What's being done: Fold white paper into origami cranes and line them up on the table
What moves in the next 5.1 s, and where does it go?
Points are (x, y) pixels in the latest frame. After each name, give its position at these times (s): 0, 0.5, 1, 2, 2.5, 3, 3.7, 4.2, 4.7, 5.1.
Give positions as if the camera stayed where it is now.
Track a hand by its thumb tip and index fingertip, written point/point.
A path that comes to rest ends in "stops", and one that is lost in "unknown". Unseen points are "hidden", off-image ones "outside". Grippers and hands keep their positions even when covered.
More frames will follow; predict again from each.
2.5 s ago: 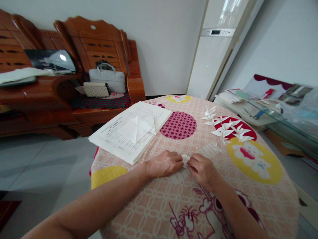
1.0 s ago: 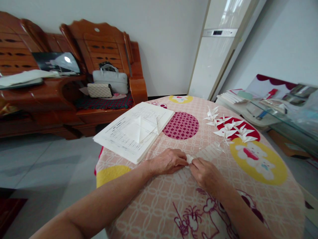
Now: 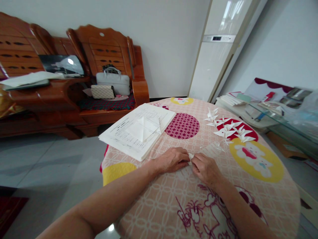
left hand: (189, 165)/(188, 165) (189, 163)/(185, 164) (190, 164)/(187, 164) (185, 159)/(185, 160) (184, 158)/(183, 159) (186, 159)/(186, 160) (186, 158)/(184, 160) stops

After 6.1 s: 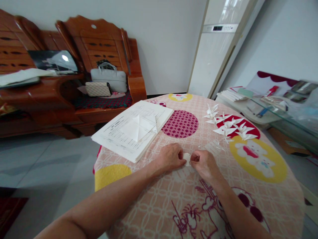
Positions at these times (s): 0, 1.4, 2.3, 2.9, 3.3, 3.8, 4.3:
left hand: (183, 160)/(180, 159) (177, 157)/(184, 153) (186, 150)/(180, 156) (187, 156)/(187, 156) (187, 154)/(189, 154) (184, 162)/(186, 162) (185, 161)/(185, 163)
right hand: (193, 162)/(192, 164) (189, 159)/(190, 160) (187, 154)/(188, 160) (197, 154)/(196, 154) (191, 160)/(187, 164) stops

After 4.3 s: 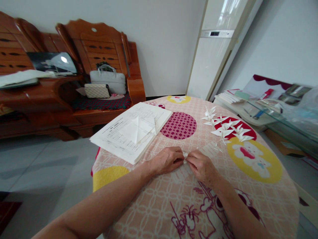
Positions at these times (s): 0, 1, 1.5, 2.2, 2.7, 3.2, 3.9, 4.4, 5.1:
left hand: (183, 162)/(183, 165) (181, 162)/(182, 164) (179, 159)/(180, 162) (177, 161)/(179, 159) (180, 160)/(181, 163) (179, 158)/(179, 162) stops

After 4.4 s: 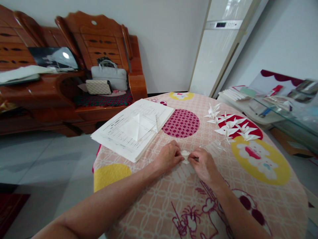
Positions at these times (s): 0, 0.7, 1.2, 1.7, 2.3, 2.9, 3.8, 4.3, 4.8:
left hand: (182, 157)/(180, 160) (180, 156)/(180, 160) (181, 157)/(180, 159) (182, 159)/(187, 160) (183, 163)/(185, 165) (178, 163)/(181, 167) (184, 154)/(181, 155) (185, 155)/(181, 157) (187, 155)/(187, 156)
right hand: (191, 158)/(189, 162) (192, 157)/(190, 163) (192, 157)/(190, 162) (193, 158)/(191, 162) (191, 157)/(191, 162) (196, 160)/(192, 160) (192, 159)/(193, 162) (191, 158)/(192, 154) (190, 156)/(191, 159)

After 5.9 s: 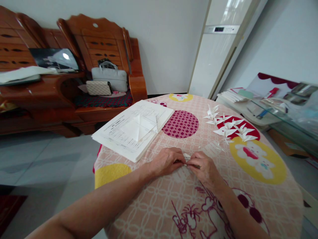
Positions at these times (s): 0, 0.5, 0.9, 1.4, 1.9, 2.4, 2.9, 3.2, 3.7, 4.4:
partly folded white paper crane: (187, 159) (186, 158) (185, 158) (185, 158) (184, 158) (185, 158) (185, 158) (185, 157) (188, 157) (190, 153)
left hand: (182, 164)/(185, 166) (181, 161)/(182, 163) (180, 159)/(179, 161) (179, 158)/(179, 161) (180, 158)/(179, 161) (182, 160)/(179, 160) (174, 159)/(183, 155) (183, 160)/(184, 154) (184, 159)/(182, 160) (192, 155)/(185, 160)
right hand: (189, 165)/(186, 168) (190, 161)/(188, 166) (190, 159)/(189, 165) (189, 160)/(189, 165) (189, 159)/(189, 164) (190, 161)/(189, 163) (197, 163)/(193, 163) (191, 161)/(192, 163) (191, 161)/(195, 165) (192, 153)/(191, 157)

